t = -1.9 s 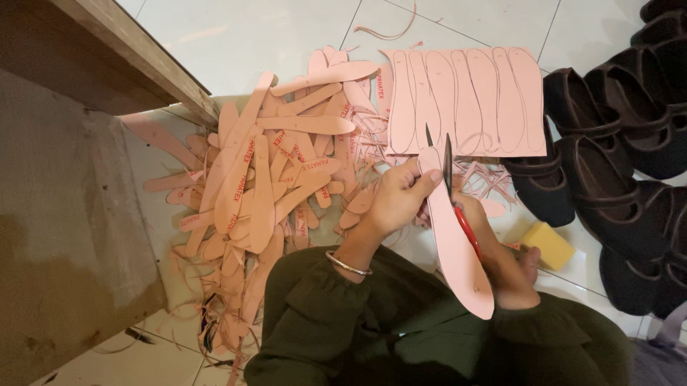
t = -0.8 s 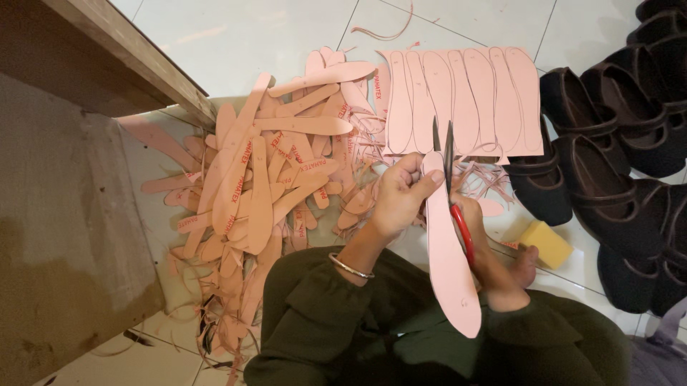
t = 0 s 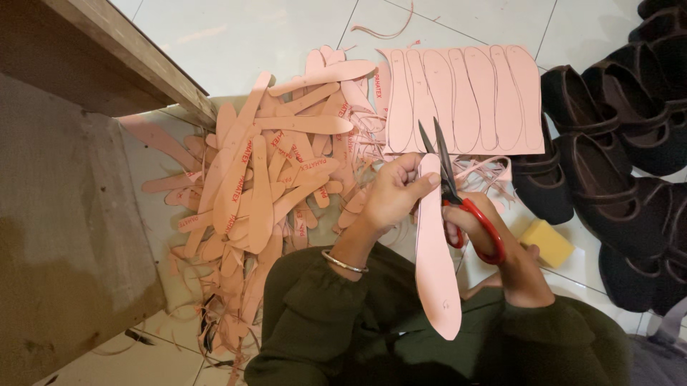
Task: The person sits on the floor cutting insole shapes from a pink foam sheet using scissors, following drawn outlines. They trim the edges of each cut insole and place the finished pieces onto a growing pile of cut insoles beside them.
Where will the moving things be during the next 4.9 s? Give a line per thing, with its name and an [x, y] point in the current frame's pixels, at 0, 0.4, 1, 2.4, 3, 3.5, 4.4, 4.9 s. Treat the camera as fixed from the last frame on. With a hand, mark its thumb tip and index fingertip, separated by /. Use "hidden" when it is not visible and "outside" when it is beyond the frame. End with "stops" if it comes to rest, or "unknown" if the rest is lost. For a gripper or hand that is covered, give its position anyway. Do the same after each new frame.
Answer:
red-handled scissors: [453, 195] [497, 165] [550, 156] [441, 195] [462, 206] [467, 179] [485, 189] [482, 189]
pink foam insole: [434, 249] [421, 190] [470, 164] [385, 90] [429, 110] [432, 119] [431, 167] [429, 172]
left hand: [434, 177]/[434, 176] [386, 140]/[384, 148] [442, 211]/[446, 193] [418, 155]/[407, 150] [442, 178]/[434, 172] [434, 166]/[432, 172] [415, 173]/[412, 171] [415, 177]/[411, 177]
right hand: [445, 211]/[449, 230] [495, 173]/[455, 186] [506, 169]/[501, 158] [428, 208]/[429, 219] [438, 203]/[439, 213] [443, 197]/[447, 209] [487, 198]/[466, 203] [482, 206]/[468, 210]

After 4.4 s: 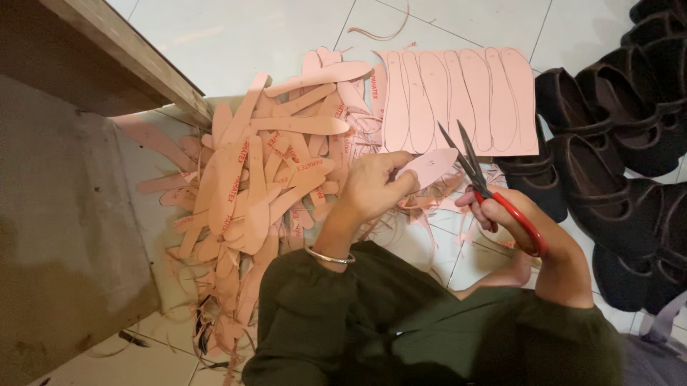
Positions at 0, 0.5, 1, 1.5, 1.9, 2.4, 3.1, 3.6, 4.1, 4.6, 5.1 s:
red-handled scissors: [481, 190] [477, 190] [481, 175] [454, 187] [451, 189] [450, 186] [457, 193] [455, 193] [462, 180] [484, 166] [454, 179]
pink foam insole: [427, 168] [425, 173] [409, 187] [426, 188] [424, 191] [411, 166] [411, 163] [415, 163] [419, 180] [361, 162] [401, 146]
left hand: [411, 174]/[408, 172] [411, 178]/[407, 178] [411, 157]/[419, 161] [400, 147]/[400, 132] [395, 141]/[398, 126] [409, 148]/[418, 141] [409, 160]/[411, 149] [408, 163]/[410, 152] [388, 144]/[383, 141] [322, 119]/[316, 119] [409, 158]/[408, 145]
right hand: [483, 199]/[462, 204] [478, 207]/[464, 211] [469, 189]/[463, 202] [440, 207]/[447, 213] [439, 210]/[445, 215] [440, 199]/[443, 210] [455, 207]/[445, 218] [457, 204]/[454, 226] [444, 203]/[443, 205] [457, 183]/[447, 186] [431, 200]/[431, 194]

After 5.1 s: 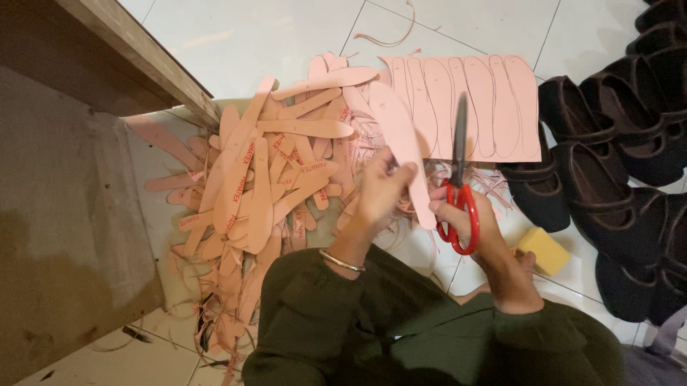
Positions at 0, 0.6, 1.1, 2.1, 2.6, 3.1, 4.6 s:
red-handled scissors: [457, 184] [455, 193] [444, 204] [447, 210] [448, 211] [447, 208] [446, 203]
pink foam insole: [405, 150] [383, 134] [391, 129] [394, 137] [400, 144] [398, 143] [414, 166]
left hand: [412, 162]/[412, 150] [405, 159]/[395, 130] [410, 156]/[398, 131] [414, 160]/[400, 143] [418, 166]/[407, 146] [408, 157]/[402, 147] [419, 164]/[419, 160]
right hand: [434, 205]/[433, 199] [446, 218]/[445, 226] [441, 228]/[433, 222] [429, 222]/[443, 236] [427, 221]/[430, 233] [429, 221]/[437, 233] [433, 219]/[430, 230]

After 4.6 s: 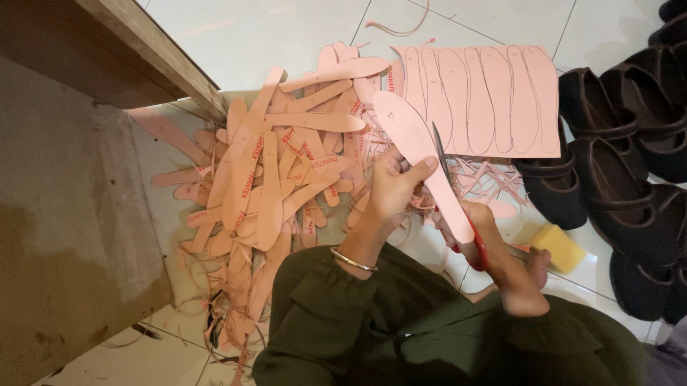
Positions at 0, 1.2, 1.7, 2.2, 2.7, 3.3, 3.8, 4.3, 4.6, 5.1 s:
red-handled scissors: [456, 198] [459, 200] [451, 202] [454, 202] [454, 201] [457, 198] [457, 198] [459, 196] [458, 192] [535, 159]
pink foam insole: [425, 161] [439, 186] [431, 194] [432, 198] [431, 204] [435, 212] [435, 213] [432, 217] [429, 218] hidden
left hand: [430, 158]/[430, 154] [444, 170]/[444, 170] [431, 156]/[429, 149] [434, 157]/[433, 150] [439, 163]/[441, 152] [445, 170]/[448, 160] [444, 172]/[445, 165] [444, 176]/[447, 168] [444, 178]/[448, 171] [327, 126]/[292, 94]
right hand: [443, 214]/[439, 226] [442, 207]/[435, 206] [438, 214]/[437, 214] [440, 214]/[443, 226] [440, 215]/[440, 214] [439, 211]/[435, 209] [444, 213]/[445, 219] [453, 215]/[453, 226] [448, 211]/[454, 225] [518, 168]/[496, 179]

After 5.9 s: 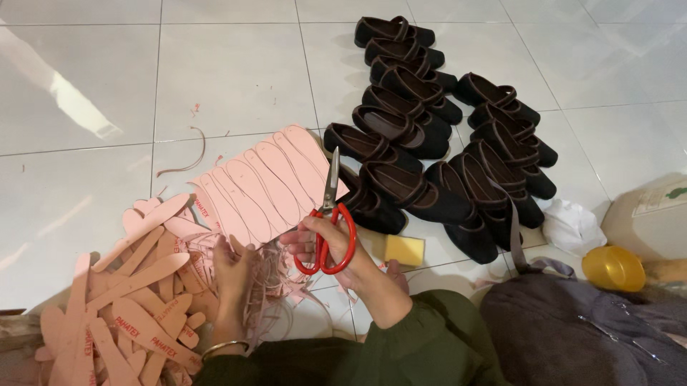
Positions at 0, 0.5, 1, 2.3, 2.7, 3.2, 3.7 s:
red-handled scissors: [327, 209] [319, 209] [316, 210] [345, 201] [367, 184] [409, 159] [394, 173]
pink foam sheet with drawn outlines: [268, 184] [286, 186] [268, 205] [252, 146] [274, 197] [286, 164] [276, 203]
left hand: [252, 237]/[221, 224] [258, 237]/[258, 235] [215, 249]/[209, 244] [296, 259]/[289, 246] [198, 264]/[208, 243] [248, 295]/[280, 273] [245, 268]/[250, 256]
right hand: [310, 216]/[303, 226] [298, 223]/[292, 233] [290, 230]/[288, 238] [321, 235]/[323, 219] [351, 218]/[350, 202] [386, 189]/[386, 171] [382, 195]/[379, 179]

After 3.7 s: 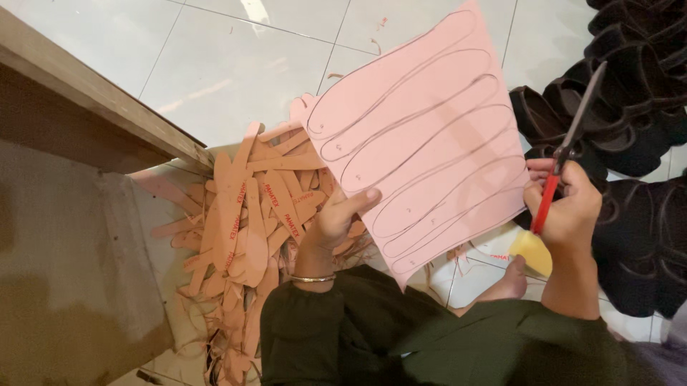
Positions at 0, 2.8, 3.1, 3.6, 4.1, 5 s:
red-handled scissors: [558, 166] [518, 171] [510, 167] [506, 166] [465, 187] [392, 206]
pink foam sheet with drawn outlines: [419, 145] [387, 174] [387, 174] [373, 148] [376, 147] [376, 153]
left hand: [368, 191]/[374, 182] outside [300, 137]/[201, 48] [344, 164]/[293, 146] [339, 170]/[305, 156] [395, 212]/[390, 206]
right hand: [529, 183]/[535, 166] [478, 148]/[474, 144] [473, 156]/[477, 143] [464, 168]/[473, 160] [442, 178]/[443, 183] [489, 220]/[520, 165]

